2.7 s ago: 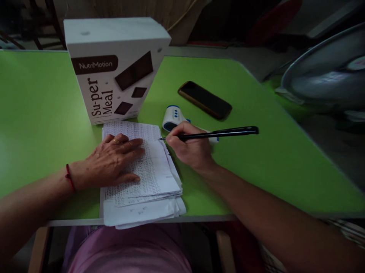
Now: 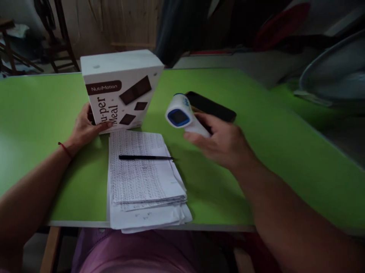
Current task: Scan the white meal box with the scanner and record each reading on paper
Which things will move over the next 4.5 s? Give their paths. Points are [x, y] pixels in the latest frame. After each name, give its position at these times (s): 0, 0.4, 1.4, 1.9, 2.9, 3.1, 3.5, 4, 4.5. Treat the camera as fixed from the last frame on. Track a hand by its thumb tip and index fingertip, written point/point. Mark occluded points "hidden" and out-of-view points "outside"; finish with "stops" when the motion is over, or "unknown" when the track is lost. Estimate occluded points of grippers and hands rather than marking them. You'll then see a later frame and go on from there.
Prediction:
white NutriMotion meal box: [121, 95] [125, 97] [139, 103] [139, 104] [118, 92] stops
white and blue handheld scanner: [187, 118] [175, 141] [153, 149] [154, 149] [185, 127] stops
black pen: [147, 158] [147, 158] [147, 158] [147, 158] [147, 158] [147, 158] [152, 159] [214, 143] [209, 148]
right hand: [180, 135]/[182, 126] [169, 158]/[165, 157] [154, 162]/[149, 164] [154, 161]/[149, 163] [187, 136]/[182, 124] [183, 136]/[177, 128] [158, 158]/[159, 159] [167, 144]/[172, 144] [167, 148]/[170, 151]

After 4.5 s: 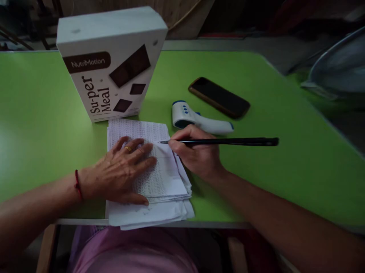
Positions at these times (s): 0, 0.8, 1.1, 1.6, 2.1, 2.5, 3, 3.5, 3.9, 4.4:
black pen: [220, 142] [209, 144] [210, 144] [211, 144] [212, 144] [213, 145] [220, 141] [215, 143] [217, 143] [213, 142]

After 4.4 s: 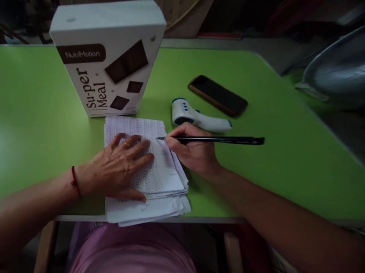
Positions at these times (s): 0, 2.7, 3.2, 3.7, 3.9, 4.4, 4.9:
white NutriMotion meal box: [109, 64] hidden [143, 88] stops
white and blue handheld scanner: [196, 117] [170, 149] [165, 151] [164, 151] [163, 151] stops
black pen: [210, 139] [130, 165] stops
right hand: [167, 137]/[169, 142] [158, 161]/[155, 168] [156, 166]/[151, 170] [153, 166]/[152, 170] [154, 168]/[152, 169] stops

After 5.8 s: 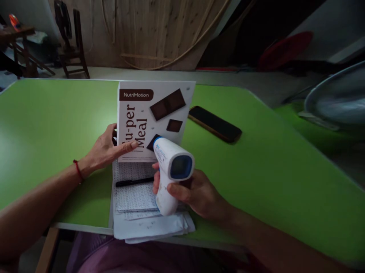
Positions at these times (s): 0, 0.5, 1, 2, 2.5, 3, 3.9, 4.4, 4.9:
white NutriMotion meal box: [153, 121] [154, 117] [145, 119] [128, 123] stops
white and blue handheld scanner: [171, 171] [171, 169] [175, 170] [191, 143] [195, 143] stops
black pen: [140, 180] [140, 180] [140, 180] [140, 180] [156, 166] [221, 157] [211, 163] [212, 164] [215, 164]
right hand: [162, 185]/[162, 185] [162, 187]/[160, 185] [170, 184]/[167, 186] [192, 149]/[188, 135] [173, 166]/[169, 169] [179, 157]/[182, 157] [173, 157]/[176, 161] stops

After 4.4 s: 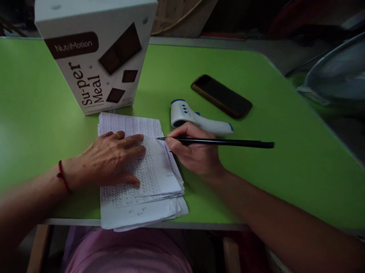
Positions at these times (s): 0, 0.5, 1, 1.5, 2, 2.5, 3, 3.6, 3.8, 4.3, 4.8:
white NutriMotion meal box: [100, 55] [100, 55] [100, 55] [100, 55] [100, 55] [100, 55] [100, 55] [100, 55] [100, 55] [100, 55] [102, 63]
black pen: [216, 142] [220, 142] [223, 145] [225, 147] [226, 147] [229, 147] [230, 149] [229, 147] [228, 147] [165, 156] [141, 167]
left hand: [138, 182]/[140, 153] [137, 180]/[142, 153] [138, 179]/[144, 152] [139, 180]/[143, 152] [139, 175]/[145, 153] [138, 178]/[144, 152] [137, 178]/[143, 152] [139, 176]/[144, 154] [137, 178]/[143, 152] [132, 157]/[141, 141] [103, 101]/[96, 76]
right hand: [168, 138]/[171, 142] [169, 137]/[173, 143] [174, 136]/[176, 142] [175, 137]/[175, 142] [177, 138]/[178, 144] [177, 136]/[181, 143] [180, 139]/[182, 144] [175, 137]/[179, 141] [177, 137]/[180, 142] [182, 145]/[176, 143] [187, 129]/[190, 108]

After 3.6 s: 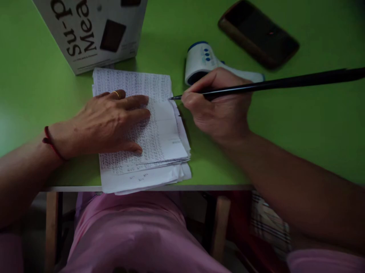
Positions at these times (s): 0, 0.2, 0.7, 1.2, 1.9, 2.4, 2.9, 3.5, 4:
white NutriMotion meal box: [94, 26] [94, 26] [94, 26] outside hidden outside stops
white and blue handheld scanner: [211, 64] [211, 64] [211, 64] [211, 64] hidden [189, 96] [185, 96] stops
black pen: [268, 85] [269, 83] [173, 111] [141, 129] stops
left hand: [139, 144]/[145, 120] [137, 147]/[143, 118] [130, 122]/[141, 104] [88, 46]/[74, 1] [127, 44]/[111, 35] [130, 78]/[113, 39] [132, 84]/[120, 46] [133, 85]/[123, 53] [132, 85]/[119, 49]
right hand: [183, 95]/[187, 100] [186, 94]/[190, 100] [191, 103]/[184, 101] [198, 86]/[205, 55] unknown

